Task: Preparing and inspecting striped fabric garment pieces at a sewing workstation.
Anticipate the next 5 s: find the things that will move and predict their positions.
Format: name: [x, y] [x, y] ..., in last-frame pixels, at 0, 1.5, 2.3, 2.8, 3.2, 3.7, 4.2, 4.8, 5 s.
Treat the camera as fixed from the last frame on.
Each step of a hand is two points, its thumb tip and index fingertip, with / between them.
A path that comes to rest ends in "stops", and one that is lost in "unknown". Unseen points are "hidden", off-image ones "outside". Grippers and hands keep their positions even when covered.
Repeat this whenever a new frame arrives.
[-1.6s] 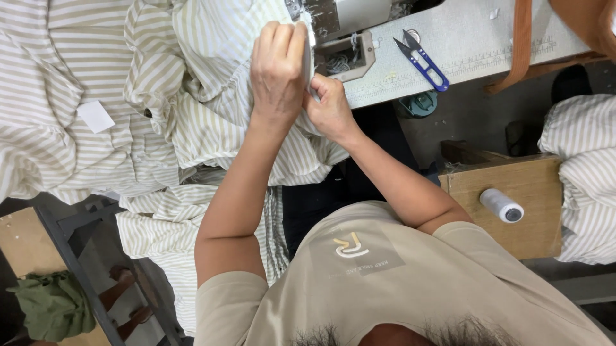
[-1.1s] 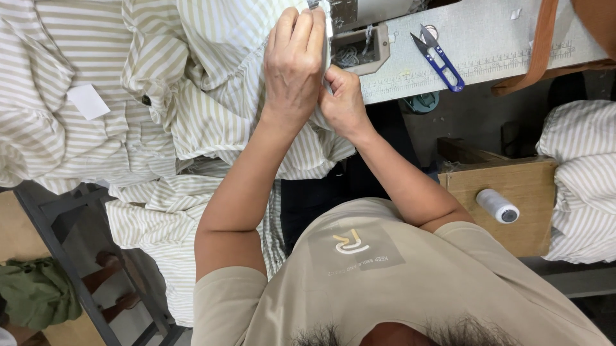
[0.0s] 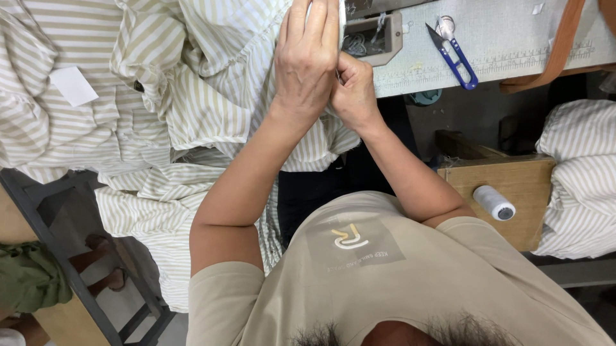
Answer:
beige and white striped garment: [236, 72] [243, 68] [248, 65] [288, 90] [280, 132] [298, 139] [294, 134] [292, 126] [292, 129]
left hand: [315, 18]/outside [330, 15]/outside [338, 12]/outside [252, 106]/[238, 93] [126, 45]/[110, 20] [269, 92]/[253, 78] [266, 96]/[270, 98] [277, 103]/[279, 110] [275, 101]/[274, 112]
right hand: [319, 68]/[326, 84] [319, 67]/[337, 86] [313, 75]/[331, 86] [345, 148]/[345, 149] [331, 211]/[317, 184] [350, 104]/[343, 97] [329, 71]/[326, 61] [338, 66]/[339, 76] [345, 67]/[344, 74]

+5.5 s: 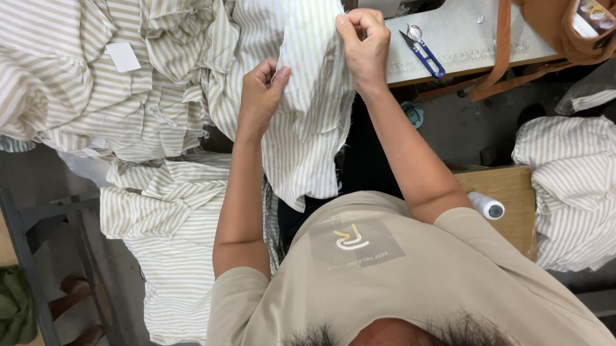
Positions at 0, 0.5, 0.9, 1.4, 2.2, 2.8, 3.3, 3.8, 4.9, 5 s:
beige and white striped garment: [296, 91] [304, 101] [307, 98] [302, 96] [303, 95] [310, 94] [311, 97] [302, 97] stops
left hand: [289, 68]/[285, 80] [299, 29]/[300, 20] [313, 20]/[322, 19] [305, 16]/[313, 18] [328, 26]/[336, 7] [324, 15]/[329, 17] [308, 36]/[317, 22] [280, 73]/[286, 70] [309, 60]/[314, 59] [301, 53]/[304, 57]
right hand: [341, 20]/[340, 28] [340, 22]/[339, 35] [331, 19]/[333, 23] [327, 20]/[329, 19] [334, 33]/[335, 46] [335, 26]/[335, 38] [334, 32]/[341, 51] [334, 35]/[347, 52] stops

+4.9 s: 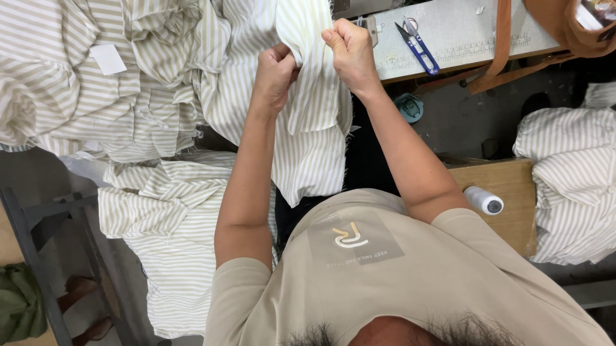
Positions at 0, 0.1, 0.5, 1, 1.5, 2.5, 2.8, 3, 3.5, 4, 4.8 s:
beige and white striped garment: [294, 96] [293, 96] [287, 91] [296, 100] [290, 95] [271, 94] [272, 91] [268, 94] [291, 111] [285, 87] [272, 78]
left hand: [299, 58]/[304, 57] [291, 50]/[293, 55] [266, 19]/[274, 23] [309, 27]/[317, 6] [302, 13]/outside [311, 95]/[313, 94] [316, 109]/[323, 113] [325, 108]/[330, 114] [295, 38]/[295, 42] [292, 13]/[303, 5] [180, 23]/[176, 2]
right hand: [325, 30]/[342, 47] [327, 29]/[340, 47] [326, 29]/[329, 47] [325, 34]/[324, 48] [326, 22]/[320, 33] [337, 61]/[336, 64] [327, 58]/[323, 63] [318, 41]/[319, 44] [321, 39]/[331, 58] [318, 29]/[327, 44] [305, 78]/[336, 87]

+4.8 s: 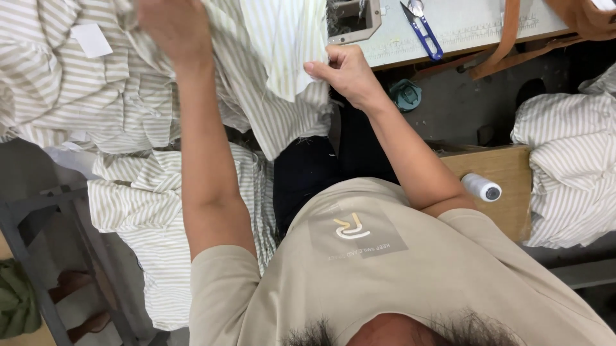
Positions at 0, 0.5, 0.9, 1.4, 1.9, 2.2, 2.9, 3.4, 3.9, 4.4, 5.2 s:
beige and white striped garment: [269, 62] [274, 64] [278, 61] [278, 58] [250, 46] [247, 46] [245, 48] [270, 49] [272, 48] [276, 49] [289, 50]
left hand: [168, 3]/outside [209, 4]/outside [261, 7]/[259, 19] outside [313, 6]/outside [308, 1]/outside [300, 12]/outside outside/[242, 5] [262, 14]/[249, 3] [283, 30]/[281, 11] outside
right hand: [306, 63]/[339, 72] [322, 17]/[320, 25] [329, 18]/[333, 34] [326, 18]/[326, 34] [326, 10]/[321, 20] [327, 2]/[321, 7] [324, 8]/[325, 11] [320, 12]/[331, 29] [322, 11]/[332, 27] [323, 10]/[331, 27] [324, 6]/[326, 20]

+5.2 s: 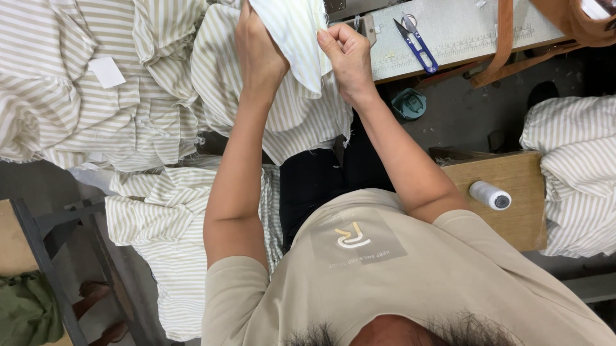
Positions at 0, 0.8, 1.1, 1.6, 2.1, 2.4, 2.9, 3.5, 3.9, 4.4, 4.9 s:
beige and white striped garment: [287, 75] [291, 84] [292, 93] [245, 75] [243, 75] [240, 76] [240, 75] [240, 75] [243, 71] [243, 67] [286, 87]
left hand: [297, 22]/[278, 4] [307, 27]/[288, 39] [301, 31]/[307, 26] [304, 42]/[311, 24] [298, 37]/[303, 36] [295, 39]/[300, 40] [297, 39]/[312, 18] [302, 35]/[305, 27] [308, 32]/[307, 37] [305, 30]/[309, 5] [296, 26]/[306, 4]
right hand: [318, 34]/[322, 46] [320, 35]/[322, 45] [319, 37]/[319, 40] [318, 33]/[321, 42] [322, 21]/[328, 16] [319, 18]/[324, 20] [326, 15]/[327, 22] [314, 35]/[306, 18] [319, 38]/[322, 48] [320, 37]/[325, 54] [322, 29]/[325, 46]

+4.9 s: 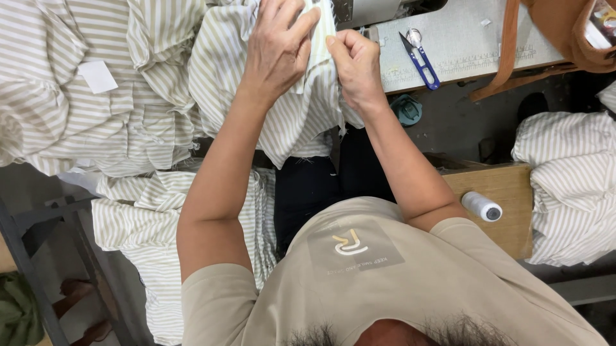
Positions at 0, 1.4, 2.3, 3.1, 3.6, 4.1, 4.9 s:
beige and white striped garment: [289, 96] [270, 85] [286, 96] [289, 112] [287, 110] [288, 115] [278, 129]
left hand: [302, 35]/[313, 13] [196, 53]/[185, 38] [297, 32]/[310, 16] [294, 47]/[312, 34] [299, 47]/[319, 37] [303, 45]/[307, 47] [323, 153]/[322, 144]
right hand: [327, 38]/[330, 55] [323, 40]/[329, 57] [322, 36]/[330, 56] [325, 51]/[325, 53] [326, 39]/[329, 58] [321, 40]/[341, 67] [326, 148]/[328, 152]

